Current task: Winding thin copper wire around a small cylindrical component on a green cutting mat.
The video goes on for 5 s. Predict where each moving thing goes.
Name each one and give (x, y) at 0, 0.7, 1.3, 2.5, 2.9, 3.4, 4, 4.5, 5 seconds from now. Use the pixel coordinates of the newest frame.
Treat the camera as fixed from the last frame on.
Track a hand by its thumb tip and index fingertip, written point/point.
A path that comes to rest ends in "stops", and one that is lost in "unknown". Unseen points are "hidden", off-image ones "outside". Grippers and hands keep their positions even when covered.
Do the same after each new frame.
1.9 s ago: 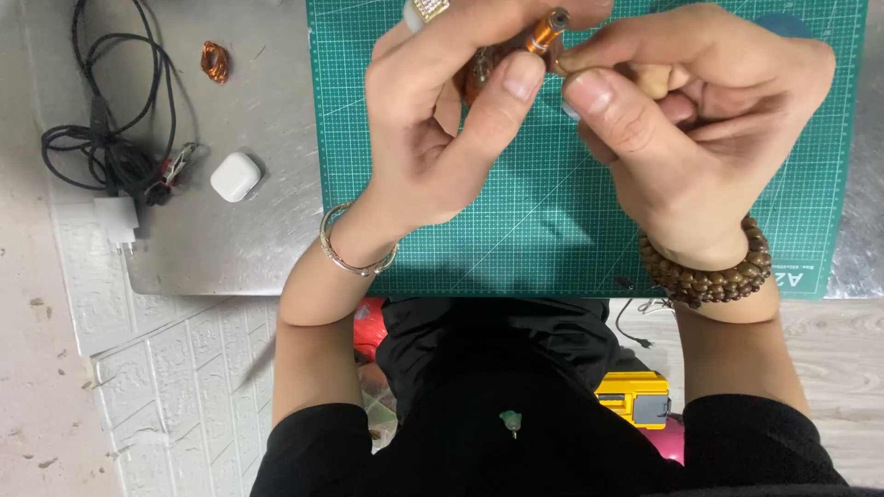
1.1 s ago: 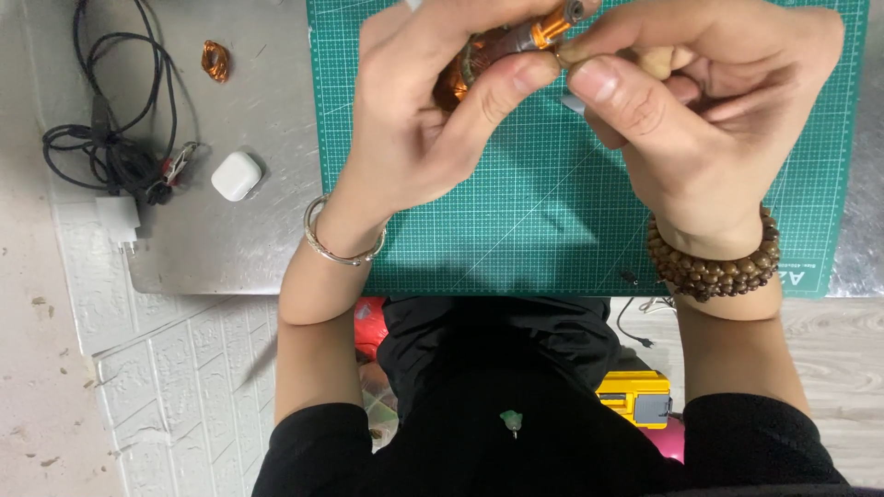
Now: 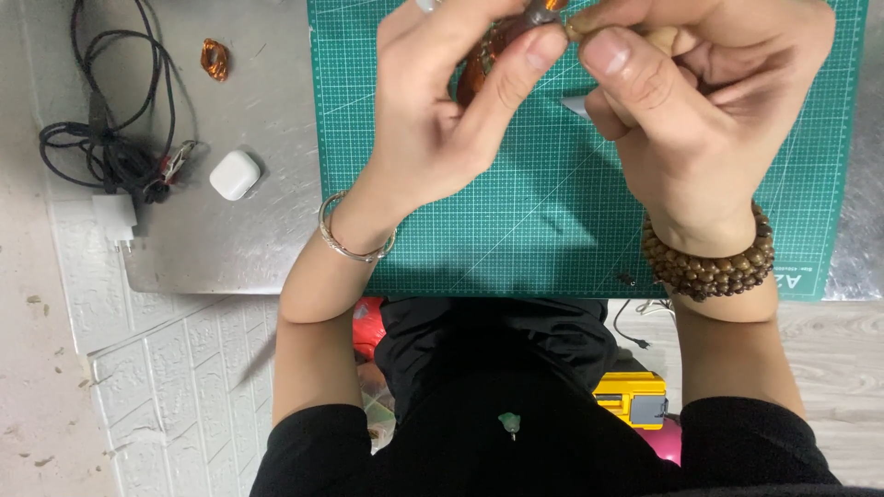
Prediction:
copper-wound cylindrical component: (508, 34) (519, 41) (511, 53) (528, 15) (515, 45) (505, 42) (501, 45) (506, 49) (503, 29)
thin copper wire: (572, 30) (556, 53) (555, 60) (554, 37) (554, 52) (557, 40) (541, 49) (545, 66) (561, 35)
left hand: (548, 42)/(550, 4) (513, 58)/(555, 41) (529, 57)/(571, 1) (531, 24)/outside (518, 65)/(550, 4) (536, 49)/outside (501, 42)/(526, 72) (516, 58)/(519, 45) (538, 43)/(532, 23)
right hand: (605, 36)/(585, 32) (587, 55)/(565, 51) (584, 67)/(574, 58) (585, 43)/(568, 38) (588, 44)/(564, 53) (588, 37)/(575, 38) (571, 50)/(557, 53) (570, 69)/(556, 60) (593, 36)/(574, 38)

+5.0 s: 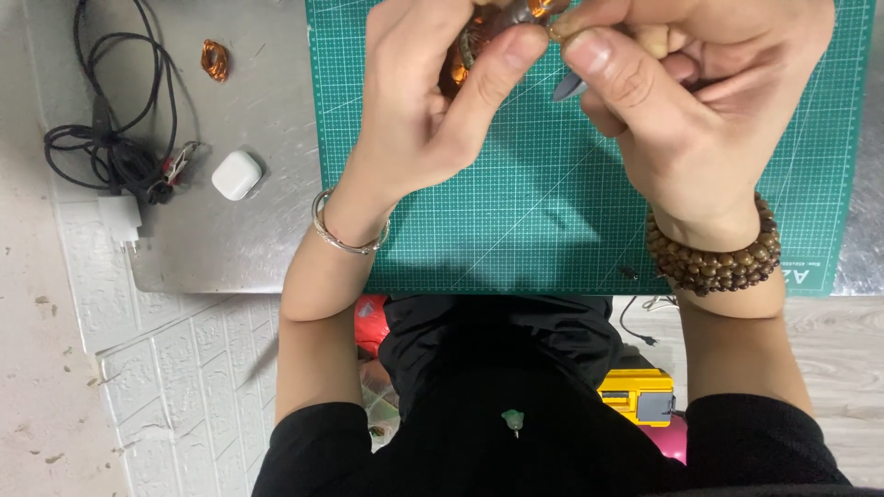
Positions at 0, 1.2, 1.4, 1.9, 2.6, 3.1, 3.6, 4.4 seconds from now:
copper-wound cylindrical component: (495, 28) (500, 33) (508, 39) (522, 30) (496, 55) (492, 60) (501, 60) (515, 52)
thin copper wire: (554, 32) (559, 34) (557, 46) (548, 53) (528, 71) (531, 71) (537, 70) (554, 53)
left hand: (530, 41)/(525, 21) (529, 46)/(536, 36) (521, 51)/(561, 30) (503, 45)/(540, 23) (498, 78)/(543, 47) (503, 74)/(541, 47) (515, 72)/(548, 54) (532, 64)/(554, 24)
right hand: (586, 33)/(567, 34) (592, 35)/(575, 28) (595, 42)/(568, 53) (578, 53)/(562, 47) (548, 70)/(549, 59) (548, 76)/(545, 62) (559, 73)/(553, 62) (586, 53)/(578, 43)

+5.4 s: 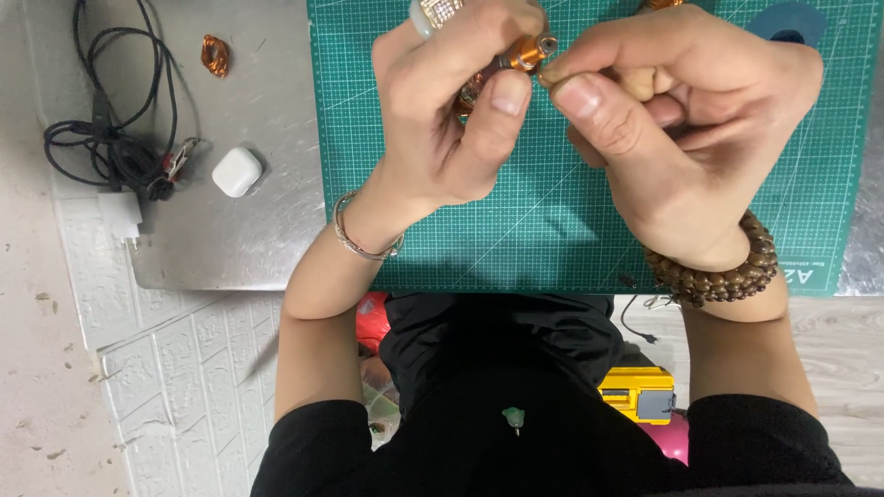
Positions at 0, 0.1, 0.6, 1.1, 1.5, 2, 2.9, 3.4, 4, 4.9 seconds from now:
copper-wound cylindrical component: (501, 69) (503, 66) (521, 53) (532, 61) (519, 21) (476, 37) (475, 64) (519, 134) (544, 150) (562, 168)
thin copper wire: (543, 75) (541, 76) (562, 59) (550, 74) (550, 32) (529, 38) (532, 78) (557, 70) (562, 84) (587, 100)
left hand: (516, 81)/(541, 64) (517, 78)/(542, 61) (542, 71)/(569, 44) (533, 76)/(566, 62) (517, 37)/outside (488, 54)/(519, 46) (445, 76)/(504, 83) (550, 138)/(524, 143) (579, 159)/(532, 158) (572, 169)/(545, 160)
right hand: (568, 81)/(557, 64) (568, 81)/(558, 62) (589, 58)/(574, 46) (575, 81)/(569, 64) (591, 43)/(568, 36) (568, 61)/(534, 62) (555, 91)/(529, 89) (577, 9)/(559, 11) (582, 24)/(558, 26) outside/(620, 0)

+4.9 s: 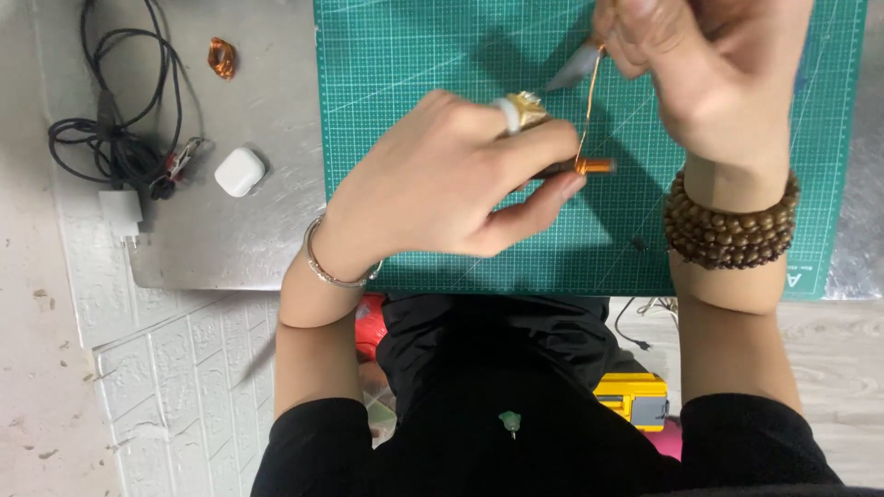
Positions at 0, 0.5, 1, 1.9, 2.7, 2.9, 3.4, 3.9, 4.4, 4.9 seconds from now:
copper-wound cylindrical component: (566, 167) (425, 26) (485, 22) (500, 3) (532, 76) (534, 79) (534, 79) (530, 80) (531, 91) (535, 92)
thin copper wire: (590, 104) (531, 51) (535, 28) outside (593, 30) (595, 29) (601, 33) (627, 43) (664, 46) (638, 52)
left hand: (576, 168)/(550, 160) outside/(469, 38) outside (491, 13)/(531, 5) (524, 72)/(545, 97) (528, 77)/(551, 93) (535, 76)/(571, 79) (541, 88)/(570, 73) (534, 106)/(572, 72) (551, 109)/(568, 61)
right hand: outside/(622, 9) (580, 90)/(566, 98) (550, 103)/(531, 96) outside (550, 76)/(601, 93) (554, 77)/(602, 92) (565, 77)/(610, 91) (618, 60)/(609, 101) (624, 81)/(615, 124) (613, 80)/(624, 108)

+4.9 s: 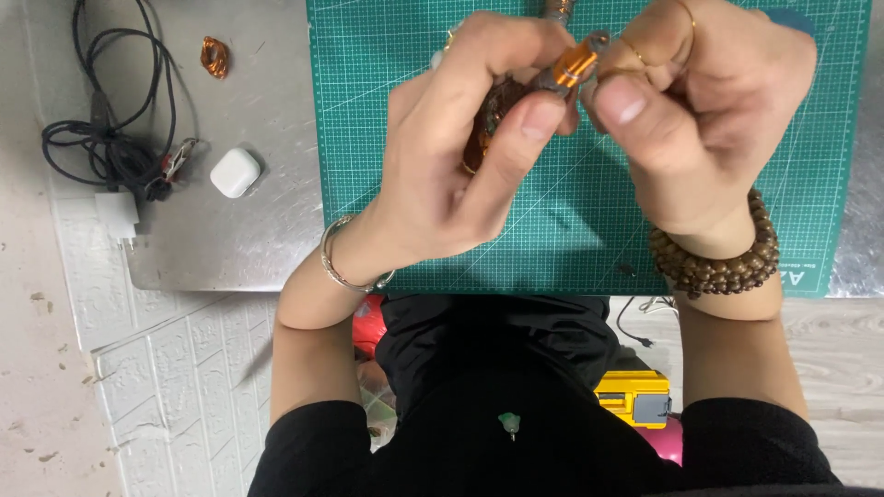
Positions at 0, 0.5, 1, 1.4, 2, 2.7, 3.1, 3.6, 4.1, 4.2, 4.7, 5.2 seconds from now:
copper-wound cylindrical component: (528, 94) (533, 99) (546, 112) (535, 88) (533, 67) (531, 90) (534, 92) (534, 99) (534, 106) (534, 108) (539, 115) (546, 129)
thin copper wire: (635, 50) (615, 120) (604, 147) (606, 99) (607, 50) (599, 68) (618, 42) (624, 38) (624, 40) (623, 41) (617, 43) (620, 51)
left hand: (543, 112)/(562, 61) (538, 114)/(568, 80) (553, 130)/(593, 80) (560, 109)/(593, 39) (546, 80)/(569, 28) (513, 101)/(573, 39) (515, 104)/(573, 50) (523, 111)/(586, 49) (522, 118)/(586, 56) (524, 120)/(593, 61) (529, 122)/(598, 64) (536, 136)/(610, 80)
right hand: (610, 79)/(622, 107) (607, 138)/(595, 153) (592, 165)/(608, 179) (589, 128)/(603, 142) (587, 74)/(589, 105) (561, 91)/(581, 124) (558, 97)/(596, 127) (569, 94)/(600, 126) (571, 103)/(599, 131) (570, 104)/(604, 130) (582, 109)/(616, 133) (580, 123)/(630, 140)

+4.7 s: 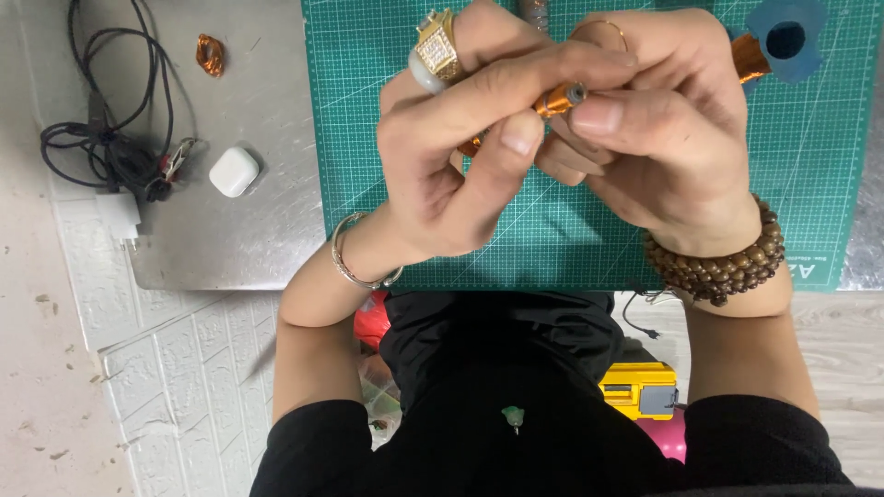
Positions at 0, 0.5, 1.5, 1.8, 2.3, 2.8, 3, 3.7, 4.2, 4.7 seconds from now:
copper-wound cylindrical component: (536, 112) (543, 126) (532, 108) (533, 107) (536, 119) (525, 115) (532, 126) (527, 95) (535, 79) (553, 84)
thin copper wire: (617, 33) (622, 42) (622, 41) (625, 40) (620, 44) (636, 48) (637, 51) (654, 60) (624, 68) (613, 89)
left hand: (523, 121)/(597, 56) (530, 135)/(610, 73) (516, 121)/(569, 56) (519, 118)/(574, 51) (519, 136)/(601, 70) (531, 130)/(527, 72) (534, 137)/(545, 100) (526, 104)/(527, 58) (529, 87)/(555, 33) (548, 111)/(574, 33)
right hand: (581, 104)/(617, 129) (579, 120)/(632, 136) (558, 110)/(596, 138) (564, 106)/(601, 138) (574, 113)/(600, 144) (585, 100)/(613, 141) (589, 99)/(620, 144) (601, 84)/(593, 145) (590, 98)/(596, 127) (601, 118)/(599, 132)

